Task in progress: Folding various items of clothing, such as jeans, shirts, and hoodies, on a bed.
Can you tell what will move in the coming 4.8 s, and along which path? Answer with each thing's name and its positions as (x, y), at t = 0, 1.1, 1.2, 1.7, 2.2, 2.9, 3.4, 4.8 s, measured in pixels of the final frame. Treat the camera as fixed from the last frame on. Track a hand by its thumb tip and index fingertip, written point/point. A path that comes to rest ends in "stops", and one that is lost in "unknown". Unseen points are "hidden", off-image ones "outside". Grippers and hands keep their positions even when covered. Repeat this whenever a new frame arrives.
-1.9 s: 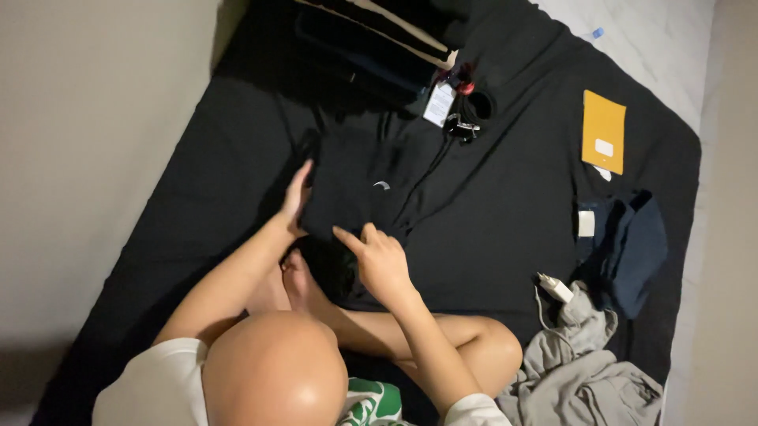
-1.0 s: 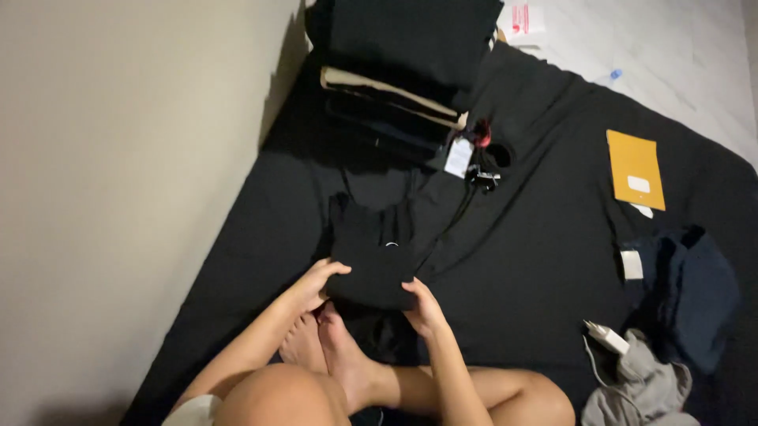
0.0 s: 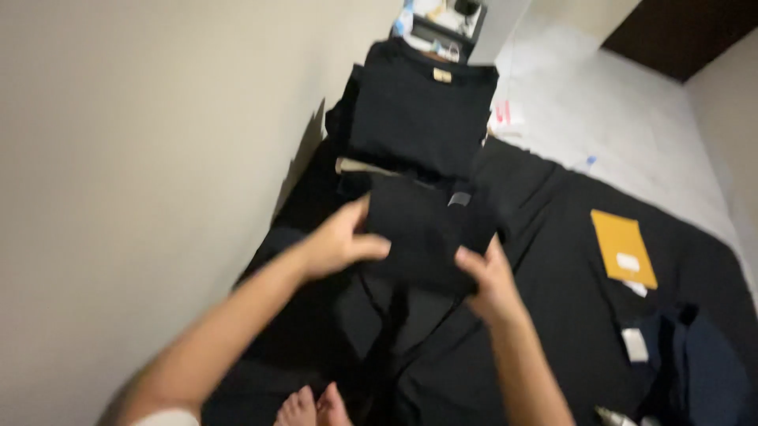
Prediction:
black tank top with small white logo: (424, 234) (418, 135) (421, 133) (471, 153) (471, 153) (471, 153) (471, 153) hidden
dark blue jeans: (693, 369) (693, 369) (693, 369) (693, 369) (693, 369) (667, 343) (468, 325) (403, 346)
left hand: (385, 250)/(401, 197) (406, 143)/(408, 108) (408, 146)/(409, 109) (412, 257)/(416, 242) (499, 326)/(518, 311) (449, 316)/(450, 300) (405, 323)/(412, 312) (306, 318)/(276, 284)
right hand: (457, 254)/(467, 212) (406, 150)/(427, 115) (414, 162)/(433, 127) (578, 404)/(590, 390) (638, 402)/(683, 384) (707, 367)/(719, 356) (608, 360)/(579, 352) (454, 371)/(472, 336)

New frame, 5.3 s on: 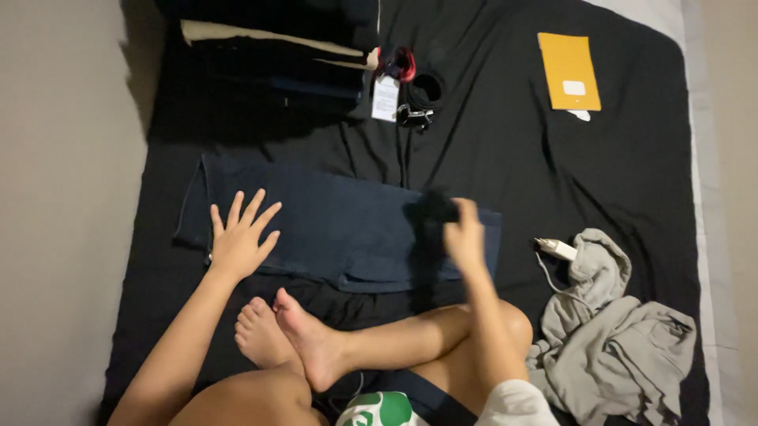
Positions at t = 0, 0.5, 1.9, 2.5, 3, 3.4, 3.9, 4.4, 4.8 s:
dark blue jeans: (343, 231) (377, 232) (383, 240) (365, 206) (367, 202) (363, 215) (353, 219) (350, 214) (344, 212)
left hand: (276, 234)/(277, 203) (247, 215)/(215, 181) (246, 206)/(257, 183) (209, 256)/(213, 236) (223, 237)/(221, 210) (208, 247)/(204, 237) (249, 213)/(245, 202) (266, 217)/(258, 183) (270, 218)/(260, 184)
right hand: (453, 220)/(452, 200) (584, 251)/(609, 236) (568, 245)/(565, 228) (546, 259)/(551, 241) (525, 244)/(531, 226) (560, 244)/(561, 240) (388, 220)/(392, 193) (415, 200)/(444, 177) (354, 204)/(378, 177)

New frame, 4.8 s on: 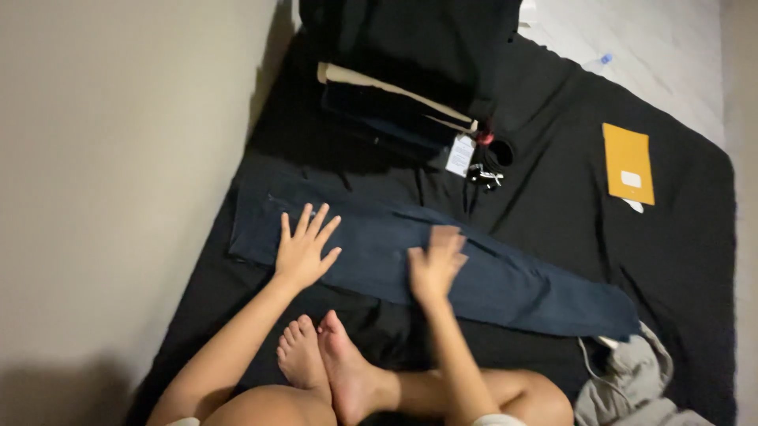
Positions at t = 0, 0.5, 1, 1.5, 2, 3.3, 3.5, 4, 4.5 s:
dark blue jeans: (409, 258) (411, 260) (416, 254) (417, 255) (420, 251) (413, 255) (415, 251) (406, 266) (455, 272)
left hand: (338, 249)/(337, 216) (333, 249)/(333, 215) (335, 247)/(334, 213) (324, 249)/(323, 215) (323, 246)/(320, 213) (318, 251)/(318, 219) (316, 252)/(314, 221) (319, 260)/(321, 240) (395, 317)/(418, 292)
right hand: (413, 250)/(442, 229) (364, 209)/(378, 177) (486, 266)/(499, 240) (498, 298)/(501, 271) (525, 306)/(530, 290) (561, 313)/(558, 320) (553, 304)/(545, 313) (551, 312)/(558, 312) (567, 313)/(561, 305)

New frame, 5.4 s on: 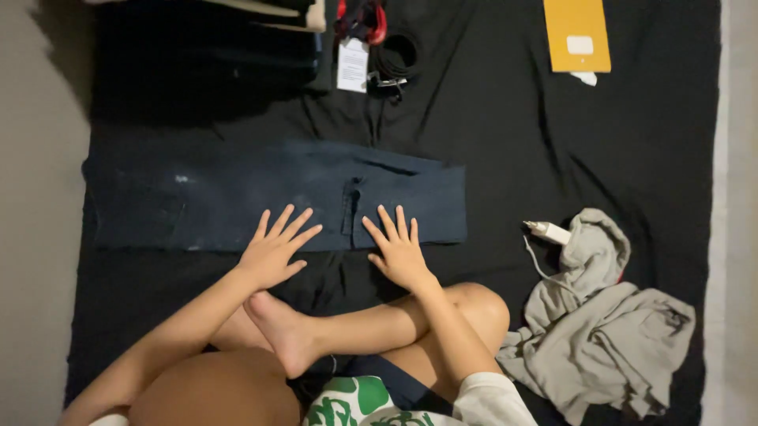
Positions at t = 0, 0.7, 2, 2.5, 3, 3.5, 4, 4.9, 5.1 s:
dark blue jeans: (284, 199) (286, 197) (271, 190) (301, 195) (306, 193) (299, 203) (296, 218) (297, 196) (291, 203)
left hand: (303, 266)/(319, 226) (306, 271)/(323, 232) (408, 204)/(399, 166) (410, 202)/(398, 164) (391, 209)/(368, 173) (359, 207)/(327, 168) (435, 223)/(409, 163) (349, 195)/(337, 158) (386, 208)/(376, 171)
right hand: (371, 255)/(366, 220) (377, 236)/(370, 212) (437, 189)/(464, 166) (464, 209)/(477, 194) (463, 222)/(473, 201) (453, 216)/(465, 200) (351, 288)/(340, 254) (435, 242)/(435, 233) (484, 209)/(496, 195)

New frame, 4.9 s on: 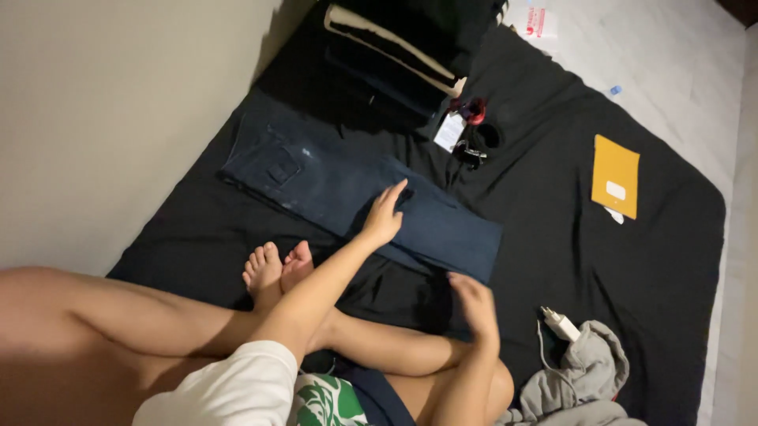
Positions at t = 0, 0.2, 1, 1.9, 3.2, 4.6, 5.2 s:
dark blue jeans: (361, 199) (356, 201) (318, 171) (333, 175) (340, 178) (422, 235) (421, 236)
left hand: (403, 214)/(406, 180) (431, 232)/(435, 198) (358, 203)/(375, 186) (295, 183)/(288, 172) (262, 194)/(259, 187) (411, 238)/(419, 209) (412, 236)/(421, 211)
right hand: (458, 282)/(457, 278) (507, 267)/(518, 259) (270, 201)/(268, 160) (356, 225)/(368, 198) (397, 221)/(404, 203) (386, 251)/(416, 221) (388, 257)/(413, 230)

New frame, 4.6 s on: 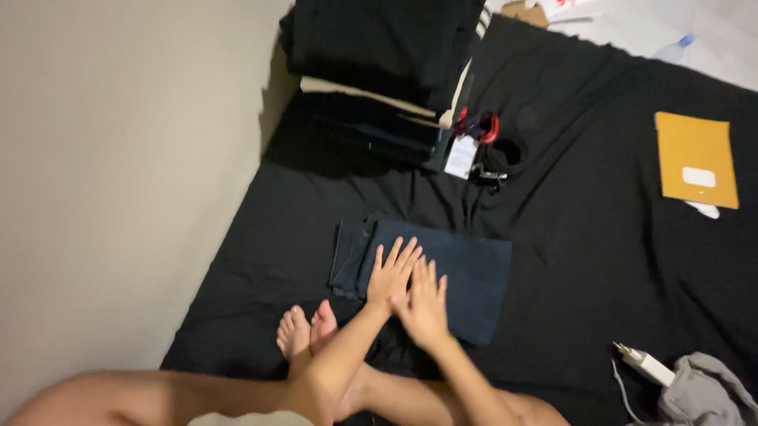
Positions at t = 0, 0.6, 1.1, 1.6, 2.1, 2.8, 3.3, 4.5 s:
dark blue jeans: (429, 275) (428, 277) (423, 284) (425, 291) (401, 297) (383, 324) (413, 138) (412, 29)
left hand: (420, 279)/(421, 249) (420, 277)/(424, 250) (419, 283)/(420, 248) (405, 286)/(395, 249) (409, 302)/(387, 273) (331, 308)/(374, 296) (337, 145)/(350, 97) (374, 36)/outside
right hand: (394, 298)/(419, 262) (396, 305)/(417, 272) (416, 285)/(427, 256) (473, 298)/(509, 286) (381, 362)/(399, 311) (436, 339)/(453, 314) (460, 155)/(490, 102) (466, 17)/outside

